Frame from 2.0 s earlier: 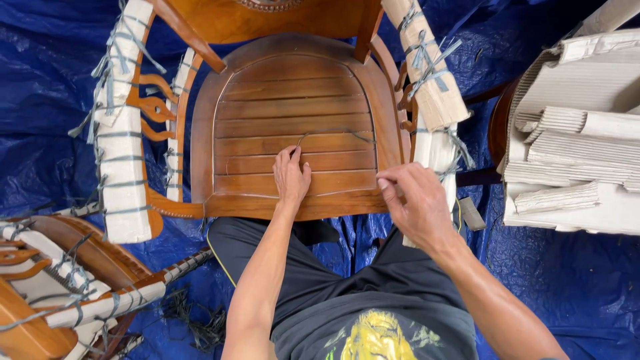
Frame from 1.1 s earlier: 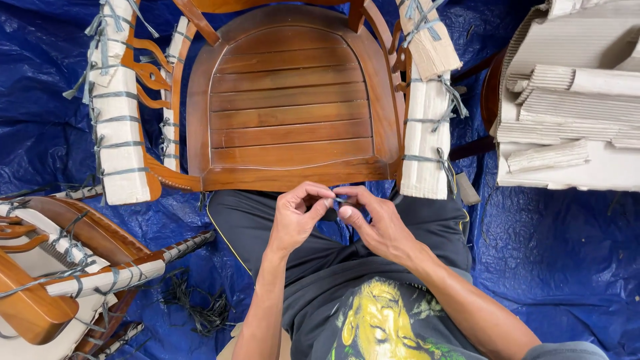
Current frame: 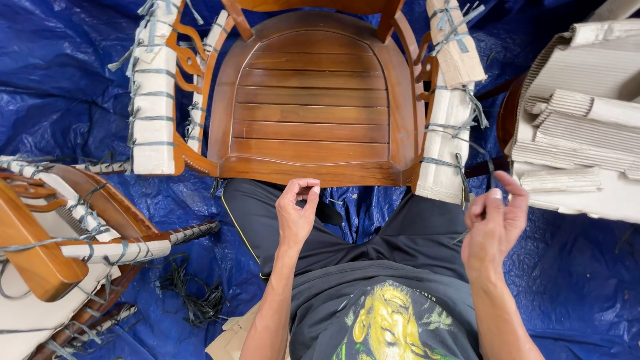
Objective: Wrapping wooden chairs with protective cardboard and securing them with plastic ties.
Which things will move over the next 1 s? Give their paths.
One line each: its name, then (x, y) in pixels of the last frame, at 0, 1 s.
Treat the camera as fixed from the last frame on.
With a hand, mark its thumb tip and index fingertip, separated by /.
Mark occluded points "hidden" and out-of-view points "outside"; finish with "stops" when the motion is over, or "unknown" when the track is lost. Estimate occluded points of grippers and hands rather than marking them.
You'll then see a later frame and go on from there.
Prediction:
grey plastic tie: (491, 180) (511, 192)
left hand: (316, 187)/(316, 182) (308, 208)/(309, 203)
right hand: (492, 189)/(492, 179) (517, 198)/(517, 189)

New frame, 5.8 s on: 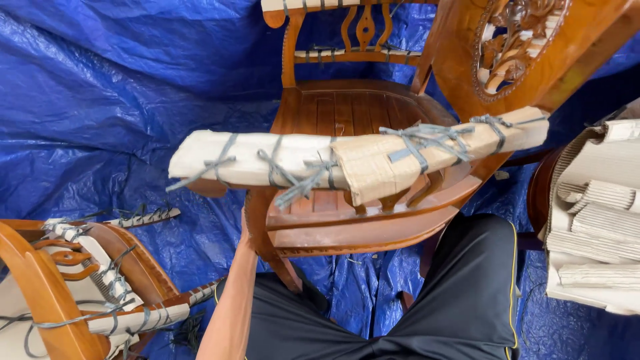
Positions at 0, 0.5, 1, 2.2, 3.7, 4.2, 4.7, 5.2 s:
wooden armchair with carved back and padded armrests: (355, 150) (356, 144) (363, 154) (388, 163) stops
grey plastic tie: hidden hidden hidden (578, 286) hidden outside (571, 348) (519, 329)
long notched corrugated cardboard strip: (602, 249) (602, 249) (602, 249) (602, 249) (560, 314) outside (433, 302) (446, 290)
left hand: (269, 193)/(271, 180) (251, 186)/(257, 177) (245, 217)/(250, 198) (397, 320)/(390, 299) outside/(510, 308) outside/(492, 338) (388, 350)/(399, 340) (381, 355)/(380, 314)

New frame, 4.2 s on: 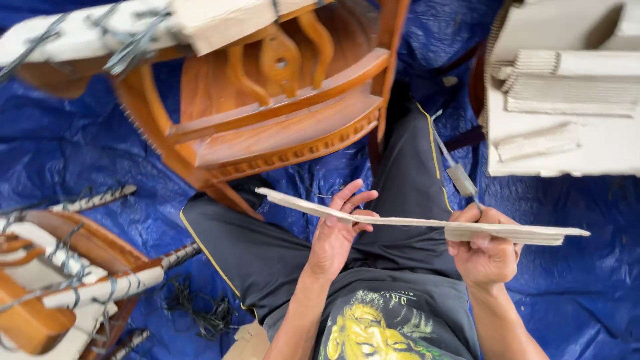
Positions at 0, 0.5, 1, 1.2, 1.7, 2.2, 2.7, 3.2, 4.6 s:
grey plastic tie: (455, 170) (405, 163) (355, 156) (352, 184) (340, 128) (345, 111) (348, 101) (344, 86) (302, 142)
long notched corrugated cardboard strip: (420, 222) (345, 195) (348, 177) (334, 139) (304, 84) (310, 82) (312, 81) (307, 85) (306, 80)
left hand: (329, 216)/(356, 183) (274, 220)/(284, 211) (248, 212)/(249, 184) (228, 173)/(238, 157) (221, 115)/(232, 114) (220, 106)/(243, 117) (218, 104)/(244, 107) (239, 119)/(228, 120) (237, 96)/(225, 79)
right hand: (478, 234)/(481, 247) (365, 222)/(359, 186) (356, 187)/(355, 171) (348, 136)/(341, 133) (330, 71)/(326, 82) (344, 58)/(339, 80) (358, 53)/(353, 71) (346, 52)/(341, 73) (299, 124)/(292, 123)

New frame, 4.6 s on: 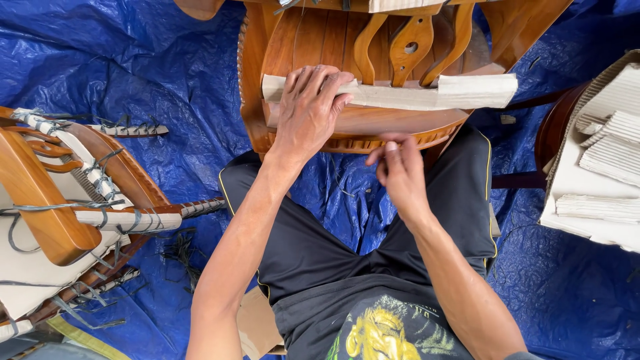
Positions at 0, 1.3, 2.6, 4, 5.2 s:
grey plastic tie: (385, 160) (404, 159) (352, 122) (357, 103) (345, 127)
left hand: (350, 96)/(348, 76) (350, 100)/(345, 71) (351, 108)/(346, 88) (370, 86)/(377, 74) (343, 102)/(351, 87)
right hand: (391, 142)/(381, 138) (411, 160)/(395, 159) (361, 107)/(358, 110) (350, 102)/(352, 115) (356, 122)/(343, 130)

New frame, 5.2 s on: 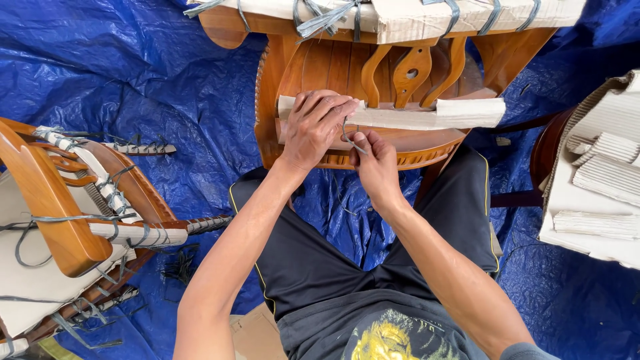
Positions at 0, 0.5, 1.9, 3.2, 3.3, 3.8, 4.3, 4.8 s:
grey plastic tie: (348, 138) (353, 115) (354, 117) (352, 113) (352, 112) (351, 111) (344, 128) (342, 115)
left hand: (346, 115)/(354, 101) (347, 121)/(349, 115) (350, 111)/(345, 109) (352, 74)/(346, 73) (351, 79)/(346, 77) (341, 130)/(351, 116) (346, 134)/(350, 128) (345, 124)/(347, 120)
right hand: (358, 133)/(345, 141) (368, 84)/(361, 94) (353, 119)/(343, 118) (348, 153)/(338, 164) (347, 158)/(337, 170) (356, 128)/(349, 141) (356, 119)/(348, 108) (353, 118)/(350, 110)

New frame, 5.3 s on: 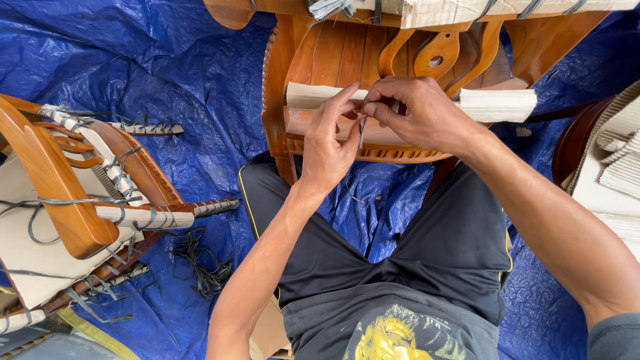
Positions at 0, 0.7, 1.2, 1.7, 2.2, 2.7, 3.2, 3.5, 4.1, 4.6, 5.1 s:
grey plastic tie: (362, 120) (368, 102) (369, 101) (367, 102) (370, 96) (375, 102) (381, 101) (378, 103) (383, 101) (381, 97) (375, 97)
left hand: (363, 120)/(355, 84) (371, 109)/(366, 106) (361, 132)/(351, 137) (371, 140)/(357, 144) (367, 104)/(363, 95) (366, 102)/(366, 95) (368, 102)/(368, 97) (369, 102)/(367, 98) (369, 103)/(367, 99) (371, 103)/(367, 101) (368, 103)/(365, 96)
right hand: (367, 110)/(370, 109) (380, 112)/(376, 101) (383, 86)/(384, 82) (379, 120)/(375, 111) (369, 116)/(373, 113) (376, 115)/(375, 111) (378, 107)/(383, 104) (379, 113)/(384, 110) (381, 102)/(391, 103) (381, 103)/(386, 103) (378, 107)/(377, 108)

